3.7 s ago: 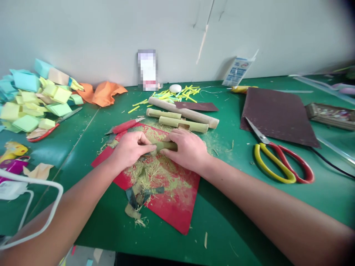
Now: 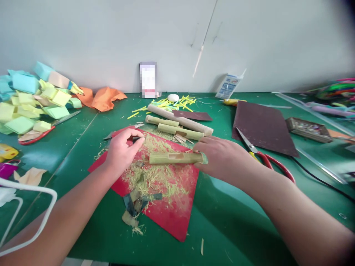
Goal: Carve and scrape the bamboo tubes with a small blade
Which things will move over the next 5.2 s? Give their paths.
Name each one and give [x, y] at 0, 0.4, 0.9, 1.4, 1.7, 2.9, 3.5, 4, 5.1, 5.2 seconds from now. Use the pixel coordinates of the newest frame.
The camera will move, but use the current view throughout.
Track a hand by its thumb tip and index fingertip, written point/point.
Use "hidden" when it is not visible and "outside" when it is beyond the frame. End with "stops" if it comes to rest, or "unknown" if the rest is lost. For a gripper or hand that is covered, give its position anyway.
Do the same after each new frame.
green bamboo tube with rectangular slot: [176, 157] [168, 146] [164, 153] [165, 154] [166, 155] [162, 148] [162, 148] [162, 147] [163, 150] [164, 151]
small dark scraping blade: [135, 137] [136, 138] [139, 139] [142, 142] [150, 149] [149, 147] [136, 138] [137, 140] [144, 138] [144, 138]
left hand: [142, 138]/[142, 137] [144, 138]/[144, 133] [146, 140]/[145, 137] [152, 144]/[148, 139] [160, 154]/[157, 145] [158, 147]/[159, 147] [147, 136]/[147, 139] [149, 140]/[150, 136] [149, 138]/[152, 132] [150, 138]/[153, 133]
right hand: [198, 159]/[197, 158] [184, 159]/[188, 160] [174, 166]/[180, 161] [181, 170]/[184, 167] [177, 167]/[185, 171] [171, 167]/[177, 164] [172, 166]/[173, 147] [171, 167]/[172, 147] [173, 166]/[172, 160] [173, 169]/[172, 160]

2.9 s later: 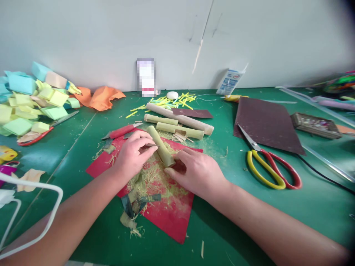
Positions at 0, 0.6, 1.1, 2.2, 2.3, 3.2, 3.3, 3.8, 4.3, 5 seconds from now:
green bamboo tube with rectangular slot: [160, 147] [161, 148] [160, 146] [162, 150] [162, 150] [160, 151] [160, 152] [161, 152] [163, 154] [161, 150]
small dark scraping blade: [148, 146] [134, 138] [134, 140] [142, 138] [142, 138] [132, 134] [131, 134] [132, 136] [142, 140] [131, 135]
left hand: [156, 147]/[157, 146] [145, 135]/[145, 138] [147, 139]/[148, 136] [148, 137]/[151, 131] [149, 137]/[151, 132] [142, 132]/[141, 123] [142, 133]/[141, 126] [144, 136]/[140, 130] [152, 143]/[149, 135] [143, 133]/[139, 127]
right hand: [170, 167]/[176, 164] [171, 166]/[172, 146] [169, 167]/[171, 146] [172, 166]/[172, 159] [172, 169]/[171, 159] [176, 166]/[171, 158] [177, 166]/[172, 158] [176, 165]/[172, 157] [176, 165]/[171, 159] [177, 158]/[171, 157]

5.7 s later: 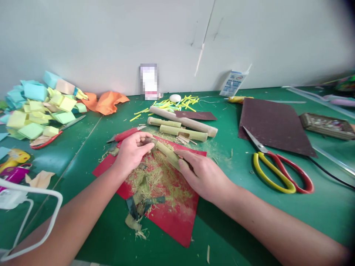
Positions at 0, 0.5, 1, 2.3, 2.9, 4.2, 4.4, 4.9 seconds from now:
small dark scraping blade: [148, 140] [153, 145] [141, 139] [138, 139] [139, 140] [146, 143] [144, 142] [132, 136]
left hand: [155, 144]/[153, 137] [161, 149]/[160, 140] [151, 140]/[148, 134] [145, 138]/[148, 135] [148, 137]/[150, 135] [152, 143]/[155, 139] [150, 139]/[152, 137] [142, 133]/[144, 131]
right hand: [181, 160]/[175, 160] [180, 159]/[173, 156] [184, 157]/[175, 153] [184, 153]/[176, 152] [178, 162]/[174, 155] [177, 169]/[183, 167] stops

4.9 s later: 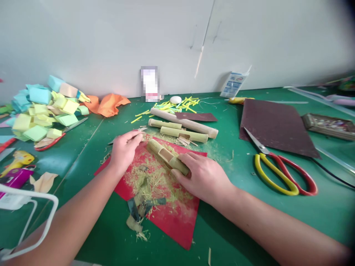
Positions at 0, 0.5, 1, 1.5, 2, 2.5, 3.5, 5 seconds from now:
green bamboo tube with rectangular slot: [168, 156] [168, 157] [167, 157] [169, 157] [168, 155] [170, 155] [176, 154] [173, 157]
small dark scraping blade: [133, 137] [149, 152] [133, 139] [150, 150] hidden hidden [138, 143] [149, 152]
left hand: [143, 135]/[145, 133] [158, 148]/[162, 147] [143, 134]/[146, 133] [158, 147]/[161, 145] [155, 144]/[160, 143] [149, 139]/[154, 135] [147, 141]/[150, 140] [157, 153]/[161, 145]
right hand: [176, 169]/[182, 168] [175, 170]/[182, 170] [176, 170]/[182, 169] [176, 166]/[183, 169] [177, 168]/[181, 166] [183, 165]/[183, 164] [184, 157]/[182, 148] [182, 161]/[178, 153]

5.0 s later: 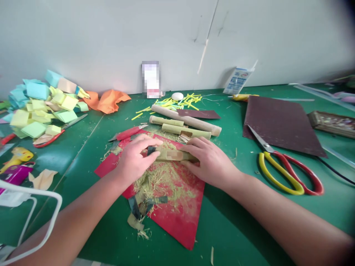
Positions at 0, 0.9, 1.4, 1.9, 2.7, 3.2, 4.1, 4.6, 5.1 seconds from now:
small dark scraping blade: [151, 150] [152, 151] [150, 148] [145, 142] [151, 145] stops
left hand: [159, 151]/[163, 142] [165, 154]/[160, 154] [164, 149]/[158, 151] [157, 144]/[154, 143] [160, 146]/[158, 141] [159, 145]/[156, 145] [160, 152]/[158, 151] [162, 150]/[156, 150] [164, 151]/[159, 149]
right hand: [184, 159]/[180, 151] [183, 159]/[181, 153] [180, 160]/[180, 153] [180, 160]/[181, 153] [177, 161]/[179, 155] stops

